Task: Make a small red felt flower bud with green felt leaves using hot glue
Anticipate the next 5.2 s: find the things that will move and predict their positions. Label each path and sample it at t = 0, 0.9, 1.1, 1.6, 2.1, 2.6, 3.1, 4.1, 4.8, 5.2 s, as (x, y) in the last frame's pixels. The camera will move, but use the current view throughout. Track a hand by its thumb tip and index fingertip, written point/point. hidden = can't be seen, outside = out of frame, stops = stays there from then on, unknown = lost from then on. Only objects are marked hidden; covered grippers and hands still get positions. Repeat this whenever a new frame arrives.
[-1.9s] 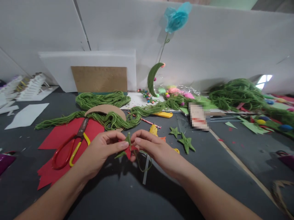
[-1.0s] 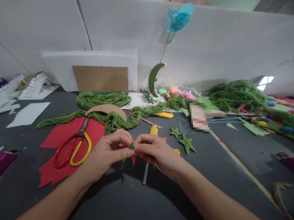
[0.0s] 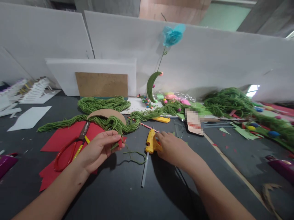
red star partly wrapped in green yarn: (120, 142) (122, 138) (122, 138) (123, 139) (122, 139) (123, 139) (113, 134) (133, 152) (131, 150) (136, 155)
yellow hot glue gun: (152, 142) (152, 152) (152, 153) (152, 153) (152, 153) (152, 153) (151, 141) (148, 141) stops
strand of green yarn: (134, 155) (133, 152) (132, 151) (133, 152) (133, 152) (133, 152) (135, 150) (139, 158) (132, 161) (141, 156)
left hand: (121, 137)/(119, 137) (124, 135)/(121, 137) (124, 135)/(121, 138) (124, 136)/(122, 138) (125, 136)/(122, 138) (125, 135)/(122, 137) (116, 130)/(113, 131) (134, 147)/(131, 148) (133, 147)/(129, 148) (140, 153)/(134, 156)
right hand: (161, 149)/(156, 140) (142, 156)/(151, 163) (142, 157)/(147, 162) (142, 157)/(148, 163) (142, 155)/(151, 164) (143, 155)/(154, 163) (152, 149)/(154, 148) (135, 161)/(134, 144) (140, 159)/(136, 160) (143, 156)/(141, 159)

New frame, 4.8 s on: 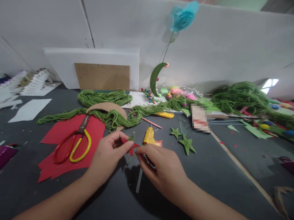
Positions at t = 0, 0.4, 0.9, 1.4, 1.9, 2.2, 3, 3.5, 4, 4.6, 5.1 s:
red star partly wrapped in green yarn: (131, 145) (137, 151) (143, 161) (134, 148) (132, 146) (132, 145) (132, 146) (131, 145) (134, 147) (142, 168) (143, 172)
strand of green yarn: (132, 157) (142, 152) (141, 151) (140, 150) hidden hidden (139, 151) hidden hidden (140, 149) (142, 151)
left hand: (133, 142)/(129, 143) (140, 150)/(135, 152) (145, 160)/(143, 161) (139, 146)/(134, 146) (135, 143)/(129, 143) (135, 142)/(133, 142) (134, 142)/(130, 144) (134, 141)/(130, 142) (136, 143)/(134, 145) (128, 167)/(140, 165) (136, 168)/(145, 166)
right hand: (141, 156)/(136, 157) (144, 153)/(141, 155) (146, 158)/(148, 160) (143, 152)/(140, 155) (140, 157)/(137, 153) (140, 156)/(136, 155) (136, 154)/(136, 150) (139, 155)/(137, 158) (142, 152)/(143, 160) (151, 158)/(148, 158) (158, 162)/(150, 152)

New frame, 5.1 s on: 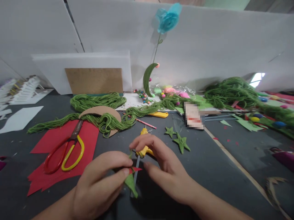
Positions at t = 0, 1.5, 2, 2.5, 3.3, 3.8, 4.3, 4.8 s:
red star partly wrapped in green yarn: (131, 175) (129, 153) (130, 155) (130, 159) (122, 150) (125, 151) (128, 153) (116, 138)
strand of green yarn: (131, 154) (133, 151) (133, 151) (133, 151) (126, 162) (137, 171) (141, 169) (134, 161)
left hand: (126, 172)/(132, 169) (127, 154)/(125, 156) (128, 157)/(126, 162) (133, 158)/(126, 159) (126, 146)/(121, 145) (128, 148)/(123, 151) (130, 149)/(126, 154) (119, 136)/(114, 138)
right hand: (148, 164)/(137, 155) (137, 155)/(135, 159) (138, 154)/(135, 160) (135, 154)/(137, 157) (131, 157)/(128, 159) (133, 151)/(133, 152) (139, 144)/(139, 154) (155, 152)/(152, 146)

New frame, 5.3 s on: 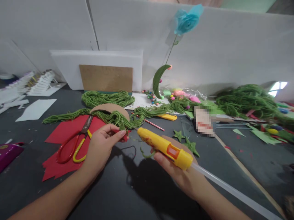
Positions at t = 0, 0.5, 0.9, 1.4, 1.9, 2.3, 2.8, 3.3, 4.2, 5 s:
red star partly wrapped in green yarn: (124, 134) (124, 134) (124, 134) (125, 134) (110, 133) (126, 136) (126, 138) (129, 141) (134, 151) (130, 143)
yellow hot glue gun: (167, 149) (162, 152) (162, 152) (162, 148) (155, 145) (156, 145) (155, 139) stops
strand of green yarn: (146, 154) (133, 165) (133, 166) (133, 166) (122, 163) (129, 160) (140, 166) (134, 161) (142, 161) (137, 146)
left hand: (126, 130)/(120, 131) (127, 131)/(120, 133) (127, 132)/(121, 133) (127, 133)/(121, 133) (112, 135)/(108, 135) (130, 135)/(124, 136) (130, 135)/(125, 137) (132, 138)/(126, 140) (138, 150)/(131, 150) (133, 139)/(127, 141)
right hand: (153, 153)/(153, 154) (150, 155)/(148, 158) (150, 156)/(146, 157) (151, 153)/(150, 156) (163, 152)/(159, 149) (162, 152)/(153, 138) (135, 146)/(136, 144) (138, 152)/(134, 155) (140, 148)/(143, 153) (137, 153)/(134, 158)

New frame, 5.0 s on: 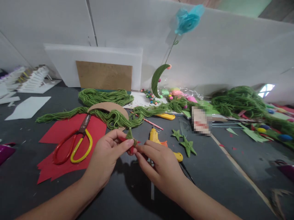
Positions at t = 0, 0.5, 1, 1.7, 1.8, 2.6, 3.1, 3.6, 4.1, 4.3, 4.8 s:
red star partly wrapped in green yarn: (131, 142) (138, 150) (141, 153) (129, 139) (129, 141) (133, 146) (132, 147) (133, 150) (140, 157) (139, 156) (133, 147)
strand of green yarn: (138, 145) (145, 163) (145, 163) (135, 148) (136, 149) (141, 149) (138, 149) (138, 149) (149, 168) (148, 168) (140, 147)
left hand: (134, 139)/(128, 141) (135, 150)/(137, 154) (137, 155)/(139, 161) (131, 140)/(126, 137) (131, 141)/(126, 137) (135, 143)/(130, 142) (135, 144)/(129, 143) (135, 149)/(132, 150) (144, 157)/(137, 152) (143, 154)/(136, 150) (136, 145)/(127, 141)
right hand: (138, 152)/(135, 158) (146, 148)/(146, 153) (147, 153)/(148, 156) (140, 151)/(136, 155) (141, 152)/(136, 156) (141, 150)/(137, 153) (142, 152)/(139, 154) (145, 154)/(141, 155) (145, 150)/(148, 154) (145, 155)/(148, 155) (143, 153)/(139, 158)

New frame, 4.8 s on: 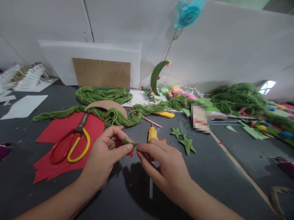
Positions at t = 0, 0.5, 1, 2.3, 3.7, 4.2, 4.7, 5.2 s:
red star partly wrapped in green yarn: (130, 145) (129, 151) (135, 156) (132, 152) (135, 158) (134, 153) (129, 149) (131, 149)
strand of green yarn: (137, 145) (138, 150) (146, 174) (146, 174) (149, 172) (149, 170) (139, 153) (148, 169)
left hand: (133, 143)/(124, 140) (129, 152)/(131, 150) (139, 154)/(131, 150) (138, 146)/(133, 145) (139, 157)/(144, 161) (138, 149)/(142, 148) (136, 144)/(136, 141) (138, 145)/(137, 144)
right hand: (141, 152)/(137, 157) (143, 156)/(141, 161) (142, 156)/(143, 159) (140, 151)/(140, 159) (142, 153)/(147, 156) (139, 153)/(144, 157) (139, 150)/(141, 157) (141, 147)/(140, 142)

